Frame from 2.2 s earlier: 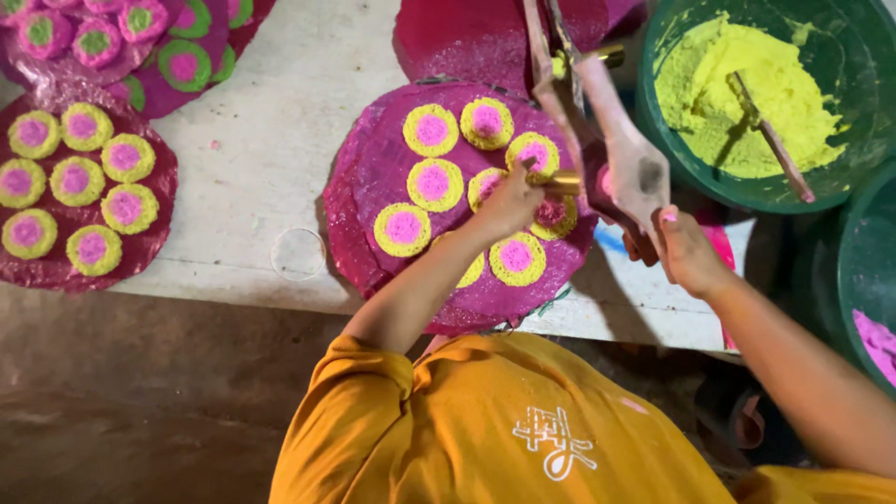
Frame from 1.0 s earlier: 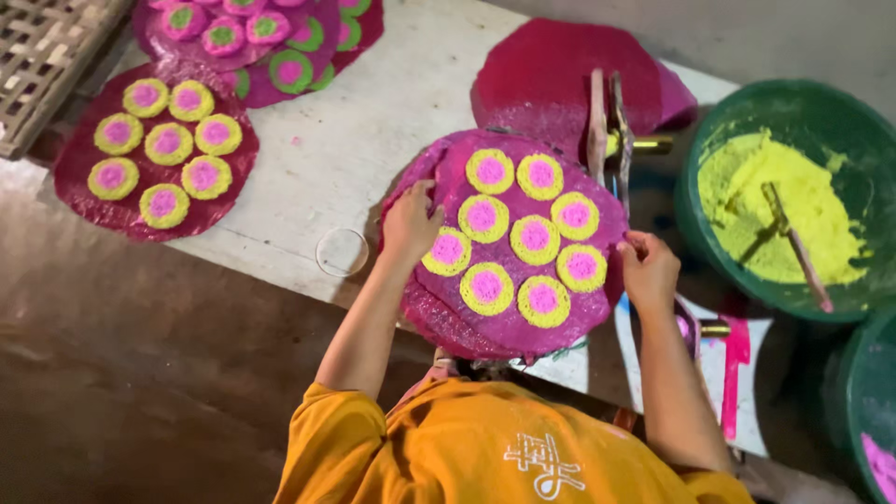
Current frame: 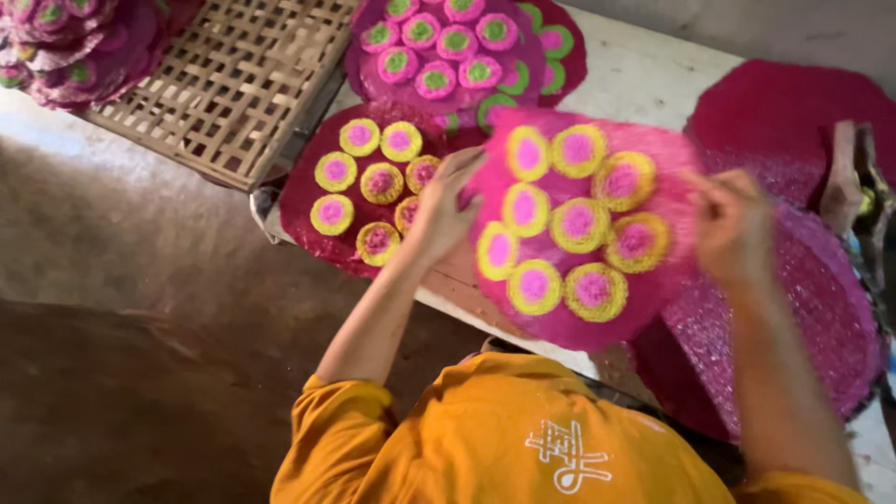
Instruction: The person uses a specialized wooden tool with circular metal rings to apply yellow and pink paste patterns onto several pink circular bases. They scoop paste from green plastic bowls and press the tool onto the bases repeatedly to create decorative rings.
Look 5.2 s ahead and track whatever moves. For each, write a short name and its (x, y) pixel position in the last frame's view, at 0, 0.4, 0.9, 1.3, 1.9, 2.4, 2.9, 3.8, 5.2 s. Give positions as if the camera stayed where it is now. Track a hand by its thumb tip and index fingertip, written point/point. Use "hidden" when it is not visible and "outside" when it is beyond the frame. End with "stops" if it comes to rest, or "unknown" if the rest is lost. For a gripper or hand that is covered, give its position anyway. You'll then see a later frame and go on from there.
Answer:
wooden press with yellow paste: (857, 193) (857, 193) (857, 193) (874, 201) outside outside (825, 293) (710, 275) outside
pink sheet with nine yellow-and-pink rounds: (577, 227) (482, 216) stops
small white ring: (543, 300) (543, 300) (546, 295) (552, 296) (642, 308) (642, 308) (642, 308) (642, 308) (661, 280)
left hand: (477, 200)/(489, 152) (381, 199)/(369, 173) (532, 319)/(548, 296) (565, 333)/(565, 321) (623, 295)/(600, 259) (640, 255)/(634, 235) (682, 266)/(658, 236) (595, 199)/(618, 219) (674, 313)/(666, 229)
right hand: (697, 192)/(685, 178) (622, 200)/(617, 181) (858, 380)/(870, 370) (857, 242)/outside (895, 246)/outside outside (872, 356)/(799, 335) (752, 287)/(776, 342) outside/(867, 394)

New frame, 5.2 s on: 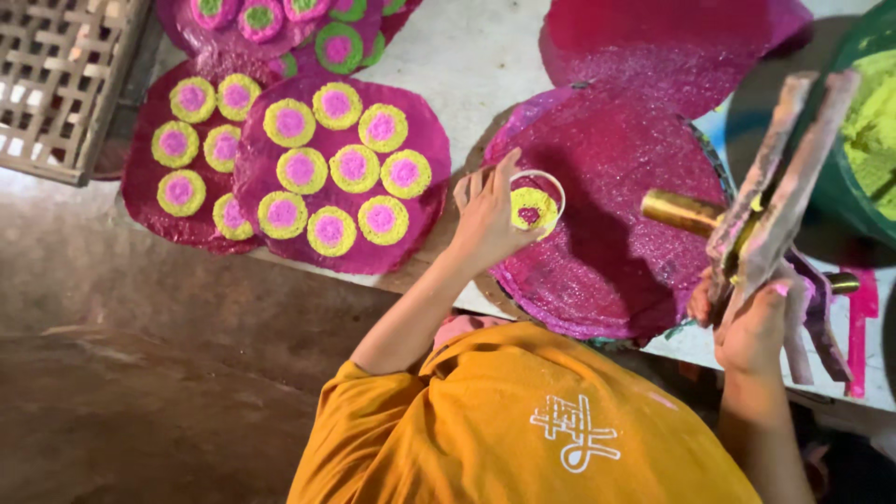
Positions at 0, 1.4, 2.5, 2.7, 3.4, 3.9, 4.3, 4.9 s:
wooden press with yellow paste: (759, 224) (651, 254) (836, 38) (844, 43) (844, 30) (695, 68) (683, 179) (555, 151)
small white ring: (535, 202) (578, 140) stops
thin pink-handled spatula: outside outside outside outside outside outside (769, 180) (668, 166)
left hand: (542, 232)/(514, 149) (602, 260)/(616, 236) (841, 90)/(828, 84) (849, 94)/(835, 84) (851, 83)/(835, 74) (719, 92)/(707, 73) (702, 198)/(704, 146) (572, 159)/(558, 131)
right hand: (797, 296)/(714, 271) outside outside outside (882, 141)/(873, 141) outside (870, 200)/(827, 182) (720, 216)/(710, 178)

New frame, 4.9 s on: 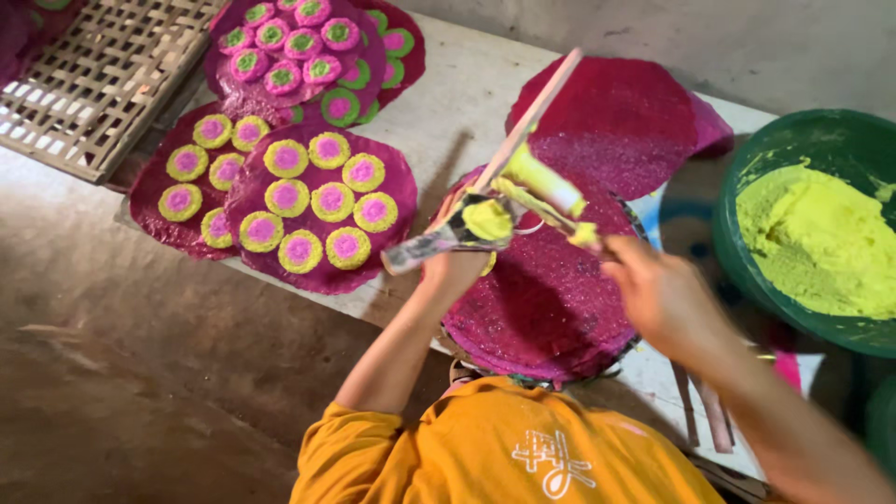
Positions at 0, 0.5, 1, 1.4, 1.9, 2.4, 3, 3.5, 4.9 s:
wooden press with yellow paste: (487, 207) (515, 180) (522, 208) (534, 237) (528, 238) (497, 204) (530, 171) (598, 251) (672, 294)
thin pink-handled spatula: (577, 231) (564, 236) (589, 241) (565, 248) (563, 241) (583, 226) (577, 260) (788, 265) (788, 265)
left hand: (500, 216)/(490, 191) (508, 205)/(501, 164) (522, 223)/(511, 169) (548, 269)/(540, 226) (535, 261)/(530, 211) (510, 220)/(495, 182) (527, 186)/(519, 149) (524, 305)/(564, 295) (459, 207)/(459, 208)
right hand: (604, 270)/(598, 239) (576, 266)/(576, 241) (622, 260)/(605, 245) (585, 271)/(585, 263) (589, 262)/(583, 249) (598, 256)/(599, 233) (593, 289)/(593, 276) (649, 237)/(692, 177) (660, 389)/(629, 337)

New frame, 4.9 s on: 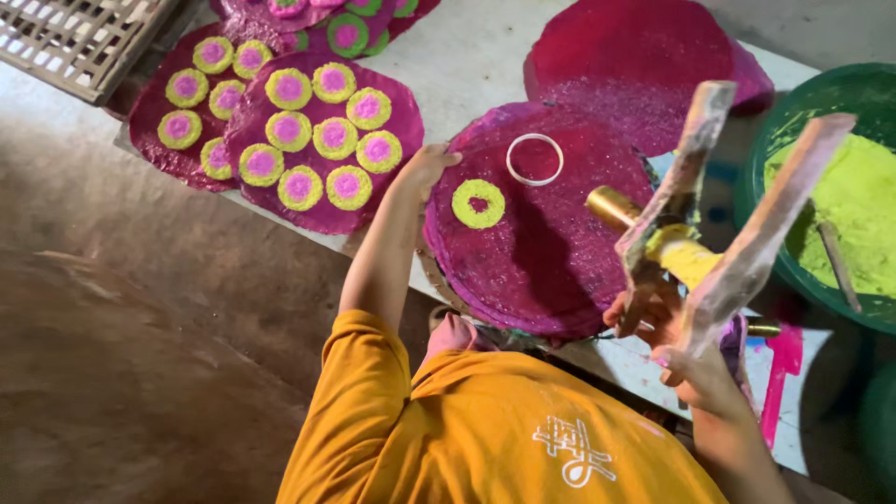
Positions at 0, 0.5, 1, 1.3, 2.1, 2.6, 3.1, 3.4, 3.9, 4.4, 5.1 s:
wooden press with yellow paste: (686, 256) (698, 247) (672, 239) (577, 239) (522, 200) (527, 183) (573, 222) (653, 221) (673, 235) (565, 173) (539, 145)
small white ring: (533, 158) (533, 158) (495, 211) (500, 225) (500, 225) (500, 225) (500, 225) (499, 225) (518, 177) (501, 172) (501, 172)
round tray stacked with pink sheets: (540, 220) (559, 233) stops
left hand: (464, 150)/(464, 150) (465, 268)/(462, 214) (476, 257)/(484, 250) (462, 146)/(509, 132) (421, 111)/(440, 117) (443, 92)/(462, 100) (475, 138)/(516, 140) (487, 263)/(513, 184) (512, 212)/(529, 133) (461, 57)/(492, 78) (454, 61)/(470, 80)
right hand: (658, 356)/(633, 298) (643, 330)/(628, 273) (619, 317)/(617, 270) (612, 296)/(563, 297) (566, 221)/(571, 277) (567, 210)/(585, 257) (625, 251)/(605, 268) (682, 284)/(621, 268) (701, 301)/(632, 279) (620, 190)/(604, 245) (571, 165)/(599, 214)

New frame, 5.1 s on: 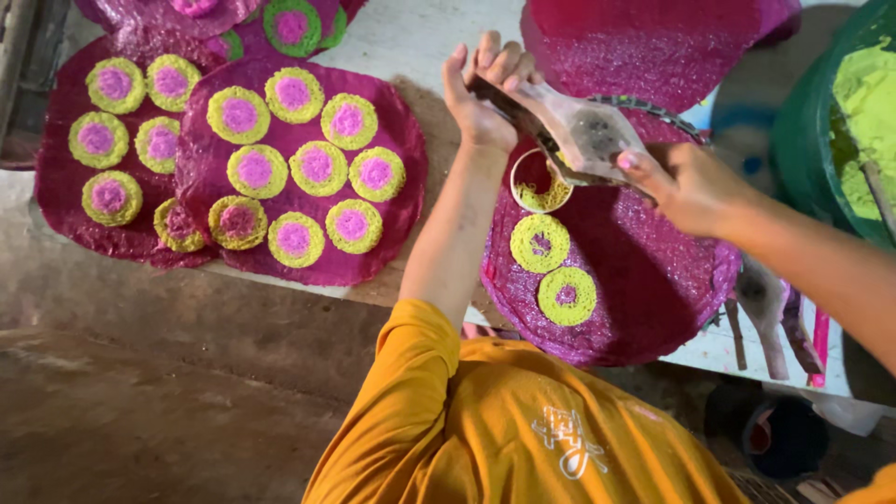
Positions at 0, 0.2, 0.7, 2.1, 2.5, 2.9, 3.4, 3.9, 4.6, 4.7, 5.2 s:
wooden press with yellow paste: (581, 140) (561, 143) (701, 160) (676, 170) (627, 129) (639, 122) (638, 140) (818, 204) (753, 281) (692, 329) (748, 484)
small white ring: (542, 181) (542, 181) (542, 181) (542, 181) (542, 181) (542, 181) (542, 181) (609, 146) (638, 218) stops
left hand: (461, 49)/(484, 69) (437, 48)/(461, 76) (525, 175)/(543, 101) (644, 47)/(650, 59) (545, 22)/(550, 50) (561, 28)/(566, 54) (576, 44)/(577, 64) (598, 178)/(599, 88) (667, 302)/(717, 228) (685, 363)/(727, 332) (694, 425)/(726, 415)
right hand: (622, 158)/(651, 202) (598, 165)/(615, 205) (786, 190)/(707, 216) (721, 192)/(681, 224) (670, 137)/(674, 190) (685, 131)/(686, 160) (692, 149)/(696, 184) (866, 274)/(758, 252) (781, 365)/(743, 334) (740, 414)/(757, 370) outside/(868, 499)

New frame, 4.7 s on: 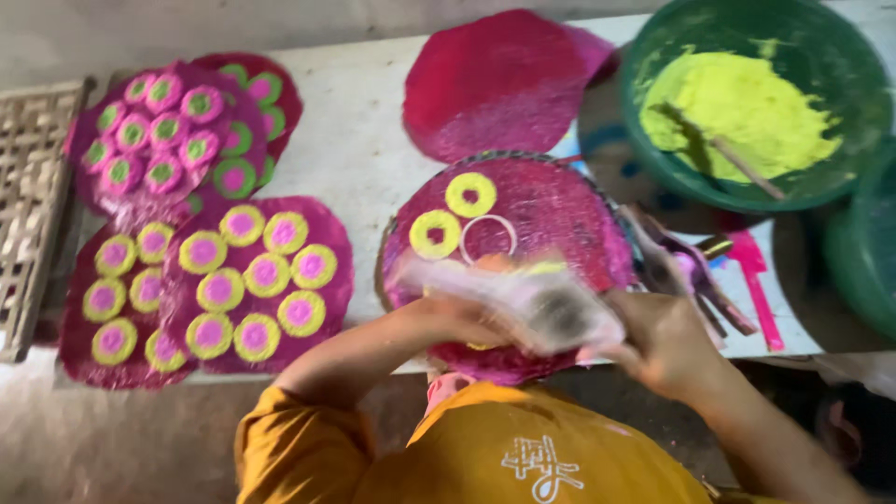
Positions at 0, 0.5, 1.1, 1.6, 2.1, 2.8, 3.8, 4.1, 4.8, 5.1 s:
wooden press with yellow paste: (539, 305) (594, 424) (603, 245) (585, 112) (624, 76) (525, 70) (421, 242) (431, 248) (330, 213) (355, 182)
thin pink-handled spatula: (725, 150) (725, 150) (725, 150) (725, 114) (693, 92) (748, 116) (503, 246) (463, 257) (449, 194) (427, 235)
left hand: (546, 337)/(566, 299) (557, 389)/(595, 375) (530, 281)/(567, 262) (609, 152)/(603, 139) (646, 107)/(645, 104) (560, 96)/(544, 83) (432, 251)/(415, 215) (444, 260)/(437, 221) (352, 204)/(335, 192) (360, 174)/(342, 157)
right hand: (595, 368)/(613, 327) (691, 452)/(685, 403) (763, 189)/(768, 170) (738, 123)/(743, 105) (711, 102)/(710, 101) (784, 132)/(772, 120) (573, 257)/(534, 229) (491, 280)/(482, 264) (491, 219)/(480, 188) (449, 266)/(432, 226)

